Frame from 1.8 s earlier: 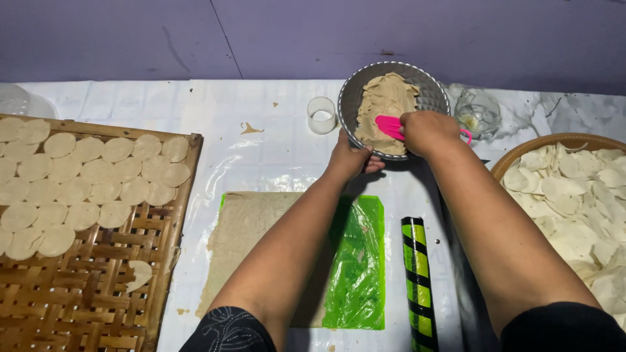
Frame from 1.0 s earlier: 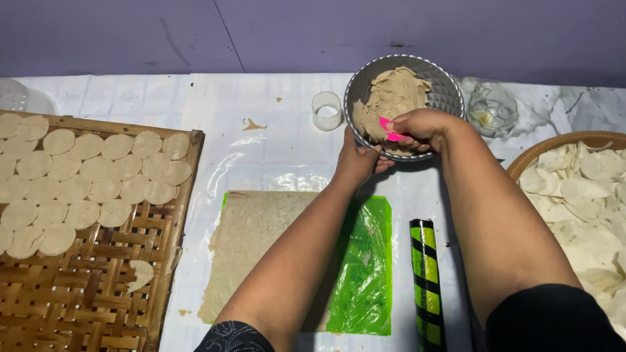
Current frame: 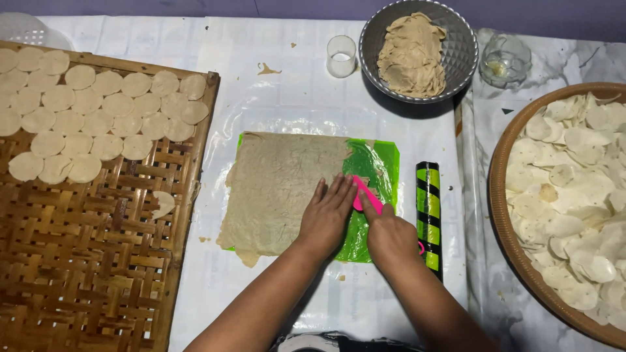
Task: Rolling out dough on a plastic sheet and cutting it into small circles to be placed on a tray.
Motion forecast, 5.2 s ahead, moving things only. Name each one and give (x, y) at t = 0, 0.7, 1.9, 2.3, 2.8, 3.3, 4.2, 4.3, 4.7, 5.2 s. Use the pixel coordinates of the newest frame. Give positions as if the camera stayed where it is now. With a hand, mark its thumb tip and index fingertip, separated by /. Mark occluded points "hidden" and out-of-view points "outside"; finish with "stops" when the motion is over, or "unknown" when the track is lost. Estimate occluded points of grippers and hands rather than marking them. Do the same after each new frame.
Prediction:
pink spatula: (374, 203) (382, 200) (526, 200) (528, 206) stops
green and black striped rolling pin: (428, 221) (428, 221) (428, 221) (433, 217) (364, 183) (361, 182) (363, 201) (362, 206) (354, 229) (354, 218)
lump of dough: (354, 198) (354, 199) (368, 197) (368, 197) (362, 186) (362, 186) (363, 186) (363, 189) hidden hidden
left hand: (341, 210)/(355, 183) (328, 200)/(339, 171) (322, 231)/(324, 200) (310, 214)/(307, 185) (336, 166)/(331, 146) (335, 153)/(327, 132) (330, 157)/(315, 129) (329, 171)/(319, 140) (319, 215)/(312, 184) (322, 196)/(314, 167)
right hand: (380, 227)/(363, 192) (388, 220)/(379, 195) (512, 226)/(529, 205) (426, 253)/(448, 235) (385, 175)/(400, 158) (384, 157)/(393, 133) (393, 161)/(402, 141) (390, 171)/(398, 150) (380, 222)/(399, 194) (380, 203)/(391, 176)

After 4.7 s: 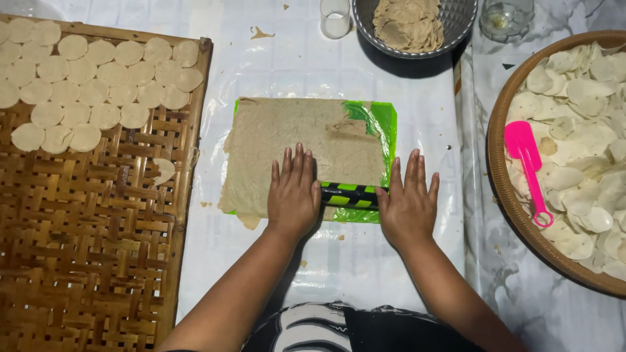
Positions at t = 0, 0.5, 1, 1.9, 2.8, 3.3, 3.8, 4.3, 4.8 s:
green and black striped rolling pin: (351, 196) (351, 185) (356, 195) (346, 183) (358, 134) (347, 139) (348, 108) (341, 102) (340, 98)
grey bowl of dough: (415, 15) (415, 15) (415, 15) (415, 15) (411, 4) outside stops
left hand: (316, 182)/(307, 151) (318, 163)/(309, 133) (324, 151)/(311, 122) (308, 192)/(312, 168) (321, 103)/(313, 74) (314, 127)/(310, 101) (318, 74)/(308, 48) (293, 37)/(287, 19) (294, 80)/(299, 57)
right hand: (378, 187)/(397, 158) (377, 168)/(389, 140) (385, 152)/(395, 130) (379, 205)/(388, 178) (430, 47)/(412, 51) (377, 140)/(388, 121) (374, 83)/(391, 68) (373, 120)/(376, 97) (378, 102)/(381, 98)

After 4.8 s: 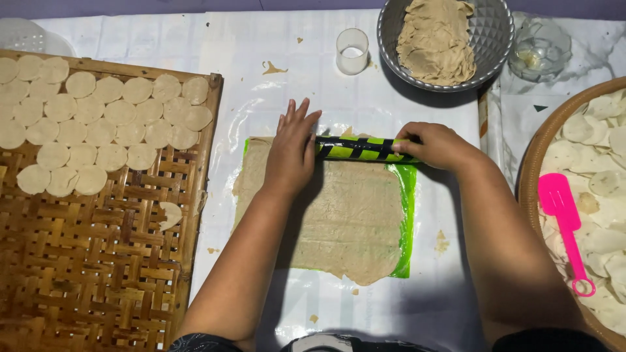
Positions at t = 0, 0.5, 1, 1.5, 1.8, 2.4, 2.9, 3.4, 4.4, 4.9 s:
green and black striped rolling pin: (359, 149) (379, 153) (369, 154) (373, 194) (370, 160) (370, 179) (369, 148) (372, 137) (371, 146) (363, 172)
left hand: (312, 134)/(318, 111) (335, 161)/(332, 132) (336, 158)/(334, 135) (336, 197)/(332, 167) (336, 130)/(329, 103) (328, 181)/(316, 148) (324, 114)/(312, 85) (337, 139)/(324, 107) (335, 114)/(323, 85) (325, 161)/(316, 134)
right hand: (398, 150)/(400, 144) (361, 194)/(381, 189) (392, 172)/(399, 154) (384, 201)/(403, 167) (392, 133)/(405, 110) (381, 181)/(401, 147) (390, 115)/(399, 116) (386, 161)/(395, 119) (385, 122)/(394, 97) (371, 178)/(391, 143)

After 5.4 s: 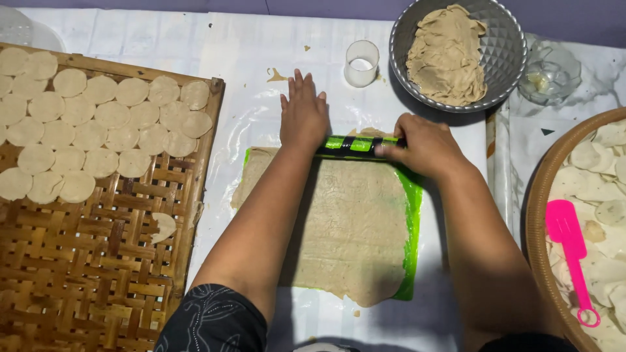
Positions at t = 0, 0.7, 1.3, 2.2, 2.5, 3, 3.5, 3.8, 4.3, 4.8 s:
green and black striped rolling pin: (361, 148) (326, 216) (332, 205) (372, 171) (372, 158) (370, 226) (368, 245) (365, 273) (370, 277) (372, 333)
left hand: (319, 95)/(304, 73) (302, 216)/(298, 187) (317, 206)/(308, 174) (334, 160)/(326, 130) (344, 167)/(331, 125) (339, 236)/(336, 208) (342, 217)/(329, 185) (332, 265)/(330, 235) (341, 246)/(328, 214) (328, 339)/(335, 316)
right hand: (383, 140)/(400, 133) (346, 237)/(354, 204) (354, 224)/(361, 188) (383, 187)/(399, 162) (374, 172)/(398, 131) (396, 248)/(404, 217) (393, 224)/(404, 195) (387, 276)/(404, 241) (399, 251)/(406, 223) (476, 281)/(487, 262)

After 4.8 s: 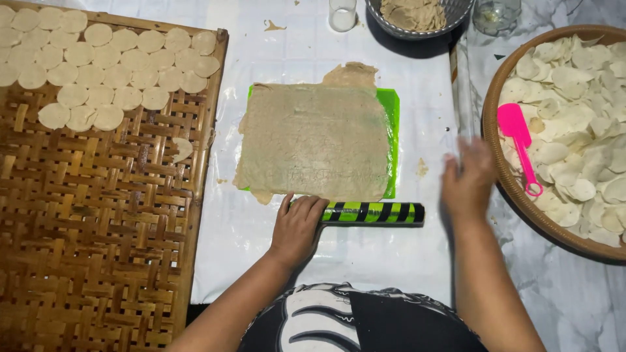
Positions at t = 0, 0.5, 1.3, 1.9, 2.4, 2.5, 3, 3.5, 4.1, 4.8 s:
pink spatula: (519, 144) (517, 144) (344, 199) (422, 164) (356, 76) (347, 76) (409, 82) (373, 76) (423, 116) (423, 232)
green and black striped rolling pin: (359, 212) (297, 124) (277, 120) (272, 120) (273, 99) (268, 97) stops
wide flat dough scrap: hidden hidden (351, 73) (351, 73) (351, 73) (351, 73) (351, 73) (346, 74) (397, 99) (373, 115)
left hand: (321, 222)/(326, 200) (276, 161)/(263, 137) (280, 174)/(264, 145) (285, 192)/(284, 166) (253, 143)/(238, 107) (252, 142)/(234, 108) (251, 140)/(233, 107) (250, 141)/(236, 110) stops
right hand: (447, 164)/(456, 148) (519, 163)/(529, 154) (352, 203)/(351, 197) (437, 169)/(430, 162) (365, 79)/(363, 75) (352, 80)/(352, 77) (415, 82)/(415, 80) (376, 71)/(382, 76) (428, 113)/(430, 114) (425, 226)/(430, 236)

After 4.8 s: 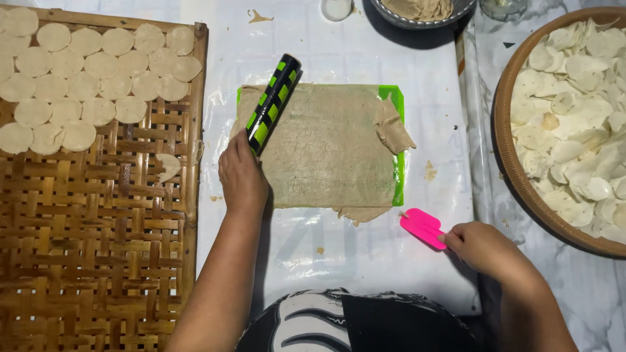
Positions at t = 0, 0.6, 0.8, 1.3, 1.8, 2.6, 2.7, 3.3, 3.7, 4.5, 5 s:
pink spatula: (438, 240) (383, 214) (416, 153) (536, 141) (550, 165) stops
green and black striped rolling pin: (271, 107) (270, 107) (268, 110) (266, 115) (389, 137) (392, 133) (393, 135) (389, 152) (387, 169) (387, 176) (382, 125)
narrow flat dough scrap: (362, 214) (367, 194) (389, 137) (388, 140) hidden hidden hidden hidden hidden hidden hidden
left hand: (254, 160)/(241, 129) (257, 161)/(241, 129) (258, 159)/(237, 131) (253, 156)/(238, 128) (359, 145)/(378, 119) (373, 107)/(363, 86) (374, 89)/(362, 63) (367, 111)/(357, 73) (361, 152)/(354, 120) (337, 181)/(347, 159) (353, 106)/(344, 77)
right hand: (443, 236)/(447, 245) (387, 222)/(391, 227) (420, 179)/(416, 161) (527, 165)/(538, 156) (424, 110)/(424, 95) (415, 107)/(419, 88) (418, 98)/(424, 80) (417, 115)/(422, 96) (406, 155)/(416, 128) (421, 195)/(419, 171) (404, 108)/(421, 86)

